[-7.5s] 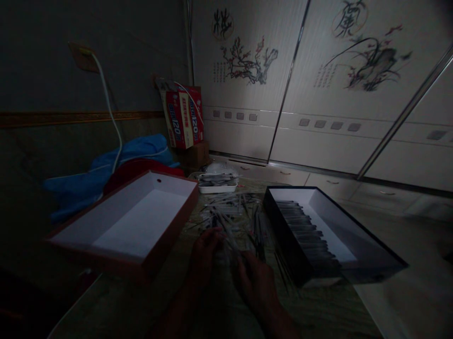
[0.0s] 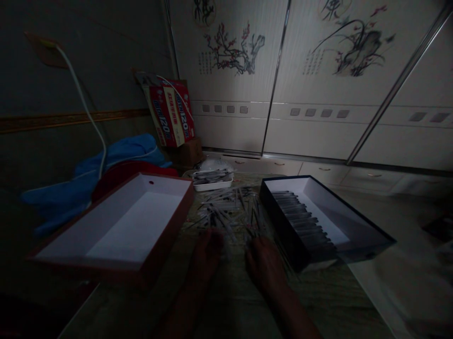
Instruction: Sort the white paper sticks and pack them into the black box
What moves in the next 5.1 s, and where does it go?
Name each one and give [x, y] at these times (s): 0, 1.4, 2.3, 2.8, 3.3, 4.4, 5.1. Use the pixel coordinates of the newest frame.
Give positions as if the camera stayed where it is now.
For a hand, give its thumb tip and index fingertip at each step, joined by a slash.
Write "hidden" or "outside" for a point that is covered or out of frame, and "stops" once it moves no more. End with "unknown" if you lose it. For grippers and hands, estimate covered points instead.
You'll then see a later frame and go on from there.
clear plastic pen: [214, 232] [217, 235] [222, 236] [223, 236] [224, 237] [223, 235] [269, 220]
left hand: [212, 232]/[212, 231] [218, 231]/[219, 234] [225, 235]/[226, 237] [226, 236]/[227, 237] [227, 235]/[227, 237] [226, 236]/[227, 238] [242, 257]/[247, 256]
right hand: [251, 250]/[250, 249] [245, 240]/[243, 238] [245, 244]/[243, 252] [245, 248]/[243, 257] [247, 247]/[245, 255] [246, 248]/[244, 261] [269, 235]/[263, 229]

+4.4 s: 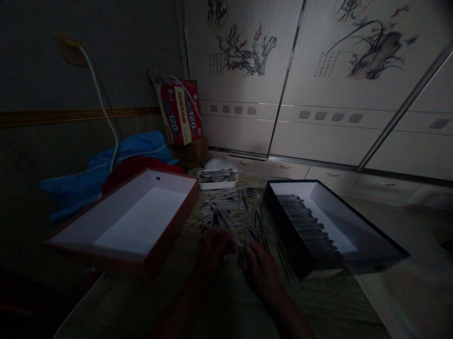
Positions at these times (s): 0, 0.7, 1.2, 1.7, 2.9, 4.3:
clear plastic pen: [225, 234] [272, 223] [237, 237] [232, 242] [235, 254] hidden
left hand: [228, 235]/[230, 238] [243, 257]/[248, 257] [222, 229]/[224, 224] [224, 230]/[225, 228] [226, 230]/[230, 236] [208, 225]/[213, 227]
right hand: [248, 249]/[246, 262] [272, 238]/[266, 231] [249, 251]/[242, 252] [241, 255]/[236, 260] [239, 253]/[241, 271] unknown

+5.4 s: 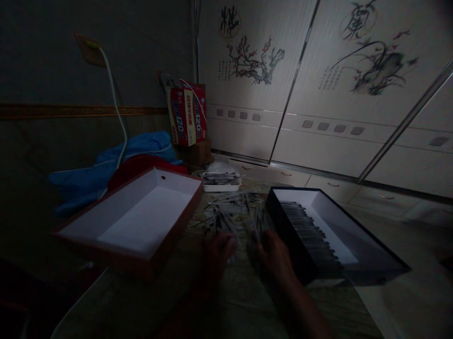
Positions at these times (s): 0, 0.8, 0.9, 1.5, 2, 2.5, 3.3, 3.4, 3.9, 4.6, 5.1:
clear plastic pen: [219, 236] [215, 229] [214, 229] [216, 232] [216, 242] [215, 250] [222, 260] [217, 258] [208, 253] [218, 254] [226, 256]
thin black pen refill: hidden hidden hidden [262, 255] [245, 267] [237, 271] hidden hidden hidden hidden hidden
left hand: [233, 239]/[234, 239] [224, 231]/[225, 235] [224, 231]/[225, 236] [225, 234]/[226, 243] [221, 241]/[223, 244] [219, 249]/[219, 252] [228, 271]/[226, 263] [219, 259]/[220, 256] [206, 255]/[210, 250] [221, 252]/[222, 255] [232, 253]/[230, 256]
right hand: [259, 243]/[259, 241] [261, 222]/[262, 220] [262, 222]/[263, 219] [264, 278]/[263, 285] [260, 287]/[251, 285] [256, 293]/[246, 285] [262, 251]/[255, 247] [257, 244]/[253, 241] [221, 229]/[217, 232] [248, 261]/[249, 260] [249, 269]/[249, 267]

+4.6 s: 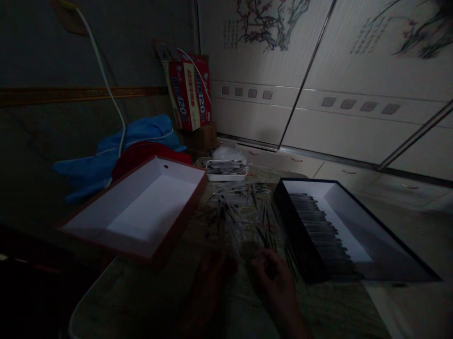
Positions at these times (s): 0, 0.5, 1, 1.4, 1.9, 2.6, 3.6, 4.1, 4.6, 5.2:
clear plastic pen: [222, 251] [231, 253] [229, 250] [230, 251] [231, 252] [233, 253] [231, 256] [250, 248] [243, 247] [240, 255]
left hand: [225, 250]/[227, 251] [237, 251]/[235, 253] [234, 251]/[233, 252] [236, 253]/[235, 254] [235, 252]/[235, 254] [235, 253]/[235, 255] [239, 260]/[239, 259] [225, 237]/[229, 234] unknown
right hand: [253, 259]/[254, 258] [254, 266]/[254, 262] [255, 267]/[248, 261] [255, 269]/[248, 270] [255, 268]/[248, 273] [254, 267]/[249, 277] [254, 273]/[247, 260] [261, 266]/[255, 260] [255, 273]/[251, 262] [251, 278]/[245, 265]

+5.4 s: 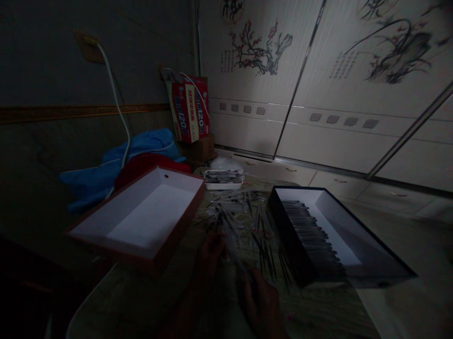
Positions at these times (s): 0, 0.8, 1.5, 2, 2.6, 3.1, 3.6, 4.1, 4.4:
clear plastic pen: [236, 256] [238, 263] [242, 259] [312, 207] [295, 204] hidden hidden hidden hidden
left hand: [226, 240]/[225, 236] [233, 241]/[233, 241] [237, 243]/[242, 253] [212, 235]/[216, 234] [205, 235]/[208, 235] [207, 236]/[210, 235] [217, 240]/[218, 236] [219, 238]/[220, 243] [220, 238]/[219, 245]

